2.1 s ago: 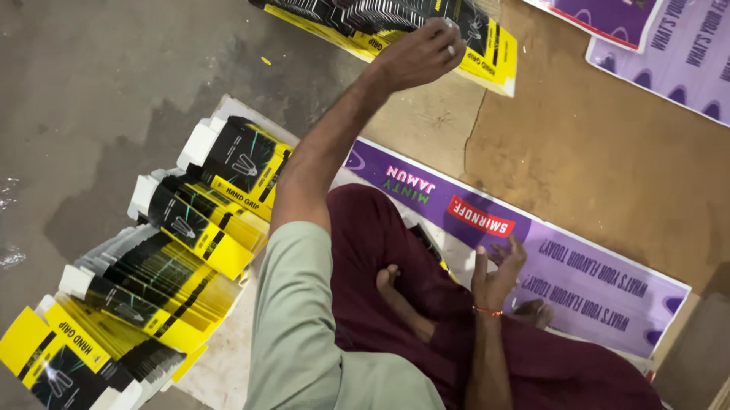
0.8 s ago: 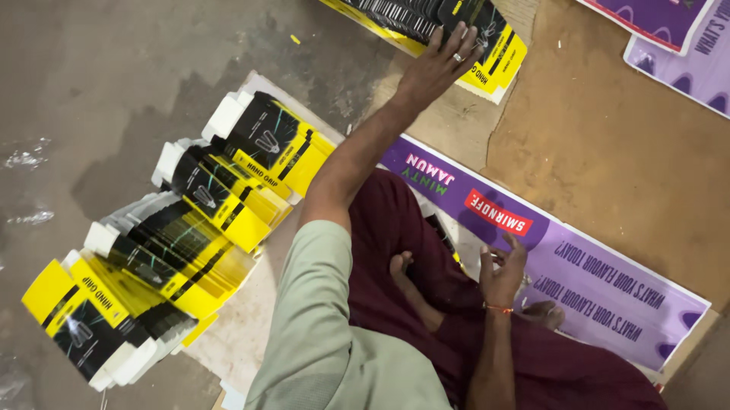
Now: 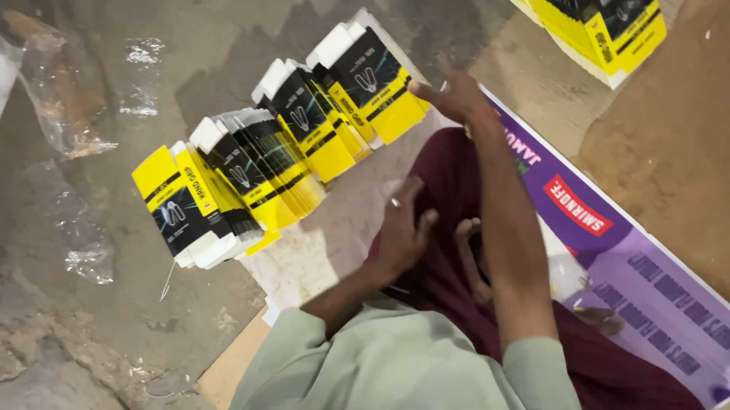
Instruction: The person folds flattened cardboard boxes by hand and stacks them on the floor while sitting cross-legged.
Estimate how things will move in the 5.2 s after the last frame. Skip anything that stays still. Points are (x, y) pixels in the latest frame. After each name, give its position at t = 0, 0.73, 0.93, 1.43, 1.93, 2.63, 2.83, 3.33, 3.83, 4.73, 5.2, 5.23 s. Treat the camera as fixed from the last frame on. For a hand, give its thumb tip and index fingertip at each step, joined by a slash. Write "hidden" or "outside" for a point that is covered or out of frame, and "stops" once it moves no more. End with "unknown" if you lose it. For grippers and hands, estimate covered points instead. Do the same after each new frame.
bundle of flattened black-and-yellow boxes: (371, 82) (383, 98) (386, 100) (510, 41) (601, 219) (593, 225) (601, 228) (593, 230) (592, 230) (570, 212) (562, 197) (561, 197)
left hand: (434, 212)/(417, 179) (451, 232)/(436, 198) (452, 235)/(437, 201) (473, 221)/(453, 183) (580, 216)/(616, 194) (580, 233)/(601, 190) (591, 238)/(624, 190) (589, 236)/(628, 201) (600, 223)/(630, 209) (599, 233)/(633, 214) (593, 251)/(629, 218) (591, 253)/(626, 217)
right hand: (417, 92)/(447, 64) (400, 108)/(415, 100) (406, 113)/(419, 108) (524, 90)/(564, 53) (596, 244)/(644, 228) (591, 252)/(639, 248) (607, 250)/(635, 261) (599, 260)/(631, 269) (603, 258)/(627, 270) (600, 261)/(620, 276) (591, 255)/(613, 275) (592, 256)/(615, 273)

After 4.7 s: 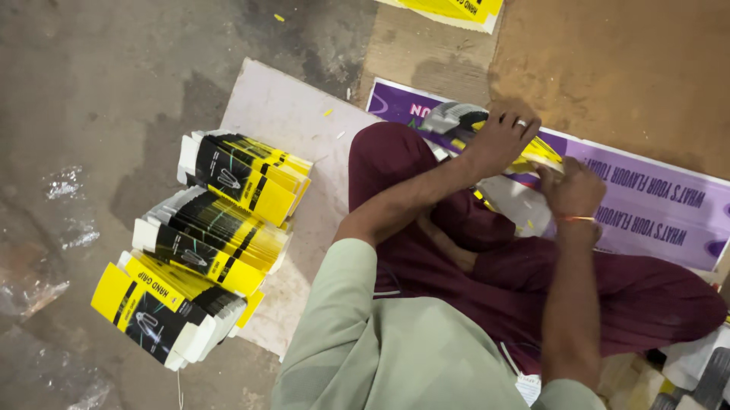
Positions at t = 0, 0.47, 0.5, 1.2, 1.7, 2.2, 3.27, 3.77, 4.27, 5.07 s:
bundle of flattened black-and-yellow boxes: (493, 137) (481, 128) (480, 128) (472, 121) (451, 91) (249, 3) outside outside (282, 10) (282, 10)
bundle of flattened black-and-yellow boxes: (245, 177) (245, 177) (245, 177) (245, 177) (245, 177) (245, 177) (245, 177) (245, 177) (245, 177) (216, 172)
left hand: (517, 147)/(533, 116) (522, 165)/(533, 120) (522, 168)/(531, 120) (523, 164)/(534, 127) (483, 109)/(500, 87) (277, 30)/(275, 22) (262, 5)/outside (264, 0)/outside (110, 157)/(84, 152) (301, 270)/(292, 262)
right hand: (536, 169)/(560, 172) (525, 168)/(552, 175) (525, 169)/(552, 174) (530, 164)/(549, 172) (511, 145)/(553, 129) (330, 164)/(339, 129) (330, 163)/(329, 117) (329, 164)/(327, 119) (273, 171)/(285, 121) (235, 184)/(249, 165)

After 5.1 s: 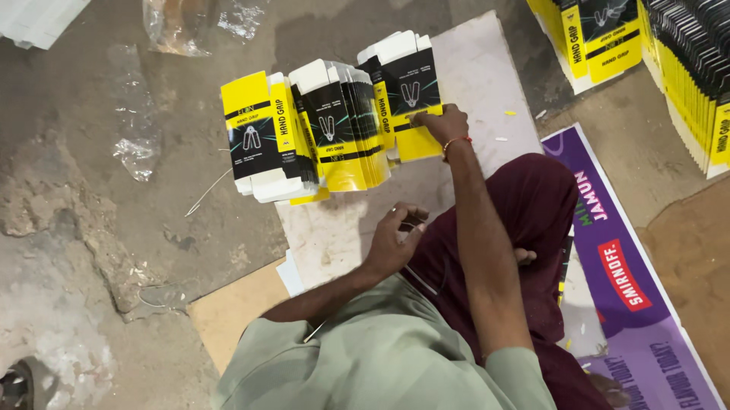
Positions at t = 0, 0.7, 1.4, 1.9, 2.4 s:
bundle of flattened black-and-yellow boxes: (408, 97) (404, 98) (433, 90) outside (662, 284)
left hand: (424, 228)/(423, 216) (434, 234)/(438, 225) (400, 189)/(404, 176) (641, 236)/(680, 186) (625, 282)/(695, 265)
right hand: (416, 119)/(435, 116) (411, 122)/(419, 115) (448, 117)/(456, 106) (717, 294)/outside (646, 318)/(706, 310)

